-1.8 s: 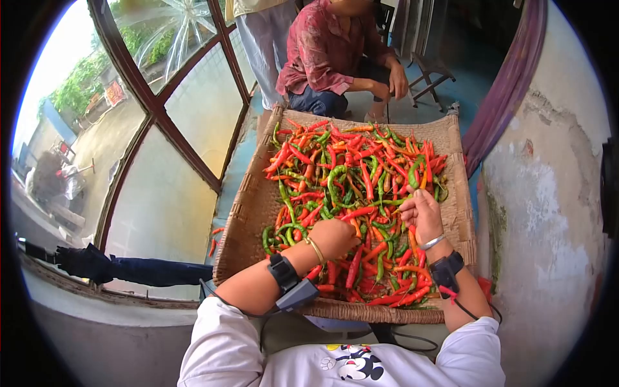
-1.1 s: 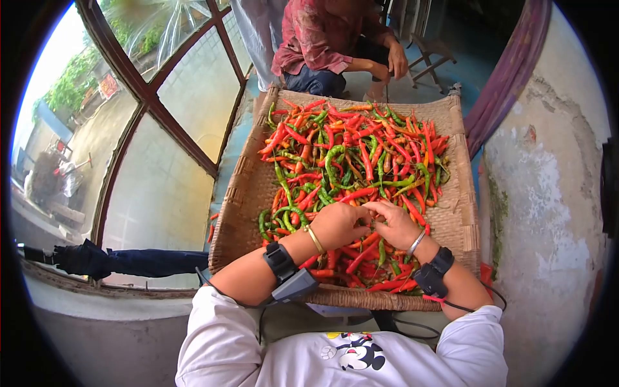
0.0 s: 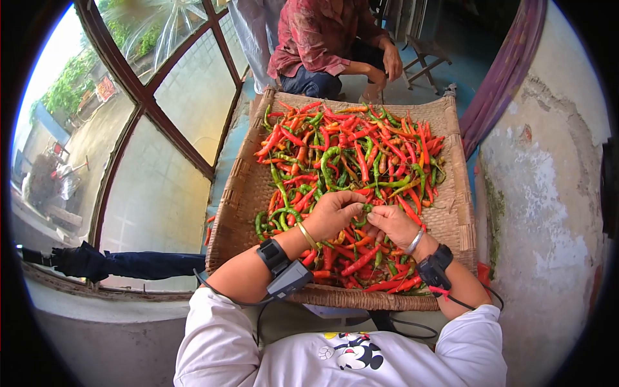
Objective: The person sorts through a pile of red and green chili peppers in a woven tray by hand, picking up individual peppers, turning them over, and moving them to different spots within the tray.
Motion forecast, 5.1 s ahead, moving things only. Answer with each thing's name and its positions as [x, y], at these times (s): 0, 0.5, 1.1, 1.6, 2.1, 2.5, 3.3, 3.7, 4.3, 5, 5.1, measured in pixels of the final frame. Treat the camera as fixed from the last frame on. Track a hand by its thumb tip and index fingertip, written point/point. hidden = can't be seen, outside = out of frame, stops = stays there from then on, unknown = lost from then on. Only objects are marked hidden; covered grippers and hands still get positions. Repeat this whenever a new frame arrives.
wrinkled yellow-orange chili pepper: hidden hidden hidden [351, 216] [363, 208] [355, 186] [350, 185] [380, 182] [383, 187] stops
left hand: [362, 205]/[367, 201] [355, 231]/[349, 224] [329, 246]/[331, 239] [341, 229]/[338, 224] [362, 212]/[361, 217] [360, 202]/[359, 198] [349, 183]/[355, 193] [340, 236]/[334, 228] [333, 236]/[332, 225] [338, 178]/[344, 182] [336, 176]/[340, 181]
right hand: [368, 215]/[365, 224] [423, 171]/[423, 163] [360, 255]/[357, 247] [359, 226]/[356, 216] [372, 207]/[362, 210] [374, 204]/[361, 209] [382, 199]/[377, 207] [406, 179]/[398, 176] [365, 231]/[363, 224] [360, 223]/[353, 218] [363, 215]/[354, 209]

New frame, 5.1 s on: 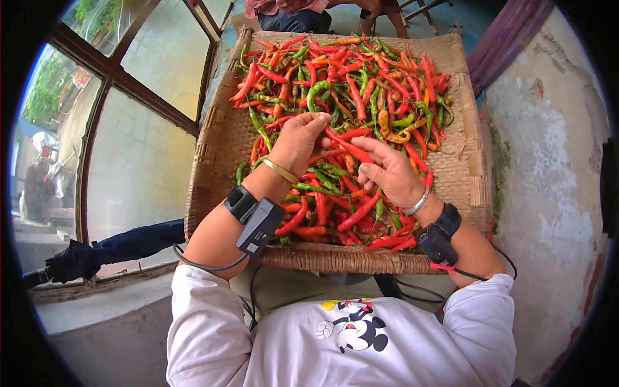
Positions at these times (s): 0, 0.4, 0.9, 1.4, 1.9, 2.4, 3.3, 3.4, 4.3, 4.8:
long red chili pepper: [350, 147] [385, 132] [395, 86] hidden hidden hidden hidden hidden hidden hidden
orange-red chili pepper: hidden hidden hidden hidden hidden hidden [356, 193] [354, 188] [332, 91] hidden
handful of red and orange chili peppers: hidden hidden hidden hidden hidden hidden hidden hidden [237, 79] [249, 74]
left hand: [325, 115]/[331, 121] [334, 148]/[329, 146] [334, 155]/[332, 143] [335, 154]/[337, 138] [337, 165]/[335, 159] [345, 208]/[336, 207] [365, 143]/[362, 155] [356, 133]/[354, 146] [331, 103]/[340, 115] [252, 93]/[239, 79]
right hand: [361, 163]/[349, 154] [415, 115]/[396, 112] [378, 150]/[370, 148] [365, 174]/[360, 169] [353, 191]/[347, 189] [335, 249]/[328, 238] [339, 214]/[332, 201] [340, 210]/[335, 199] [349, 201]/[351, 199] [344, 215]/[346, 210]

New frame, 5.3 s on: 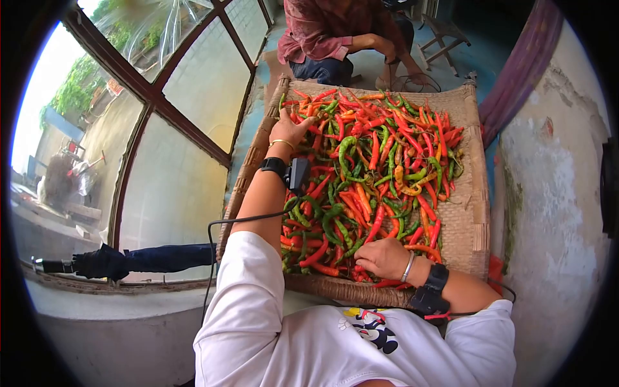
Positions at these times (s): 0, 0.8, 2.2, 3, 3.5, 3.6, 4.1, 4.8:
handful of red and orange chili peppers: [299, 115] [341, 169] hidden hidden hidden hidden hidden hidden
plump orange chili pepper: hidden hidden [323, 181] [363, 209] [375, 202] [371, 196] hidden hidden
left hand: [313, 122]/[288, 114] [343, 181]/[340, 162] [318, 185]/[317, 175] [360, 233]/[354, 221] [363, 214]/[357, 217] [362, 207]/[354, 212] [330, 179]/[329, 171] [361, 207]/[365, 195]
right hand: [359, 263]/[360, 258] [357, 265]/[359, 258] [350, 247]/[347, 250] [369, 215]/[367, 220] [402, 190]/[393, 200] [405, 189]/[392, 197] [386, 203]/[377, 209] [376, 207]/[371, 210]

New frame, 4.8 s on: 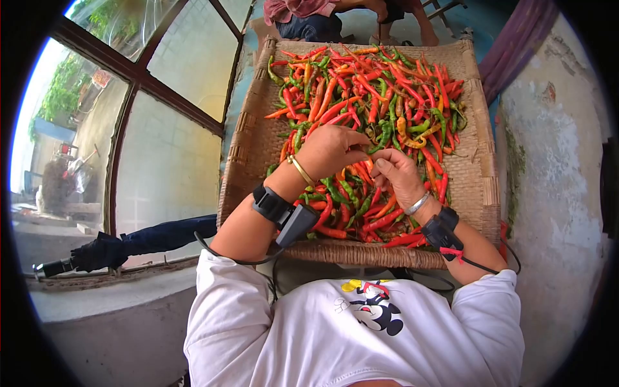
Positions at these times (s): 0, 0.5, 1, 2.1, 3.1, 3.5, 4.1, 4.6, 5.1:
bright red chili pepper: hidden hidden hidden [374, 138] [381, 167] [375, 135] hidden hidden hidden
left hand: [364, 157]/[367, 144] [368, 176]/[360, 173] [341, 125]/[339, 108] [356, 155]/[350, 148] [364, 187]/[365, 182] [368, 157]/[363, 152] [363, 146]/[362, 153] [328, 94]/[329, 80] [323, 139]/[320, 124]
right hand: [380, 157]/[374, 161] [396, 148]/[388, 158] [387, 154]/[381, 161] [357, 219]/[355, 207] [402, 145]/[386, 157] [365, 173]/[358, 183] [363, 188]/[358, 184] [356, 204]/[354, 197] [354, 221]/[352, 216]

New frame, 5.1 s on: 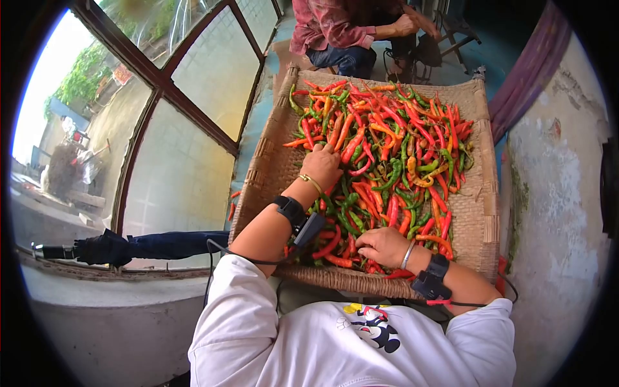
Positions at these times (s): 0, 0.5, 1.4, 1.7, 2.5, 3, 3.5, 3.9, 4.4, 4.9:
wrinkled green chili pepper: hidden hidden [377, 208] [387, 200] [379, 202] [354, 138] hidden hidden hidden hidden
left hand: [337, 172]/[336, 158] [335, 168]/[334, 162] [371, 216]/[373, 207] [386, 210]/[383, 207] [374, 210]/[366, 219] [352, 143]/[349, 129] [351, 227]/[351, 223] [361, 226]/[361, 220] [387, 209]/[384, 210] [377, 201]/[370, 208]
right hand: [360, 252]/[359, 247] [365, 249]/[363, 237] [383, 212]/[381, 210] [400, 193]/[395, 189] [400, 192]/[391, 190] [401, 190]/[391, 188] [368, 259]/[366, 248] [373, 245]/[374, 239] [404, 182]/[401, 184] [415, 178]/[404, 182]

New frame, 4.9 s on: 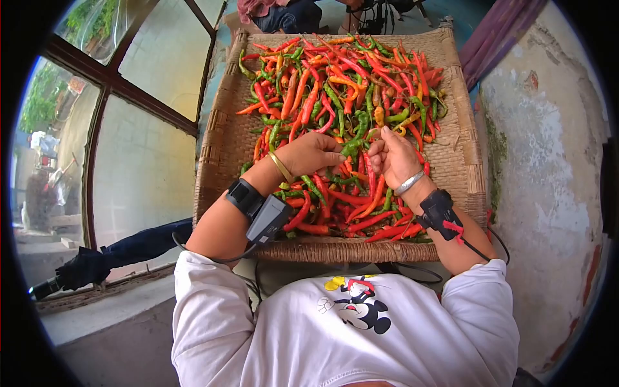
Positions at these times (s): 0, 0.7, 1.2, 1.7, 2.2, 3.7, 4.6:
left hand: [345, 159]/[338, 167] [304, 187]/[302, 179] [313, 176]/[315, 169] [339, 166]/[337, 166] [323, 143]/[326, 133] [339, 134]/[340, 134] [336, 128]/[340, 131]
right hand: [385, 128]/[373, 134] [342, 186]/[339, 184] [345, 178]/[341, 177] [376, 134]/[361, 143] [367, 142]/[359, 149] [366, 148]/[364, 142] [348, 163]/[356, 164]

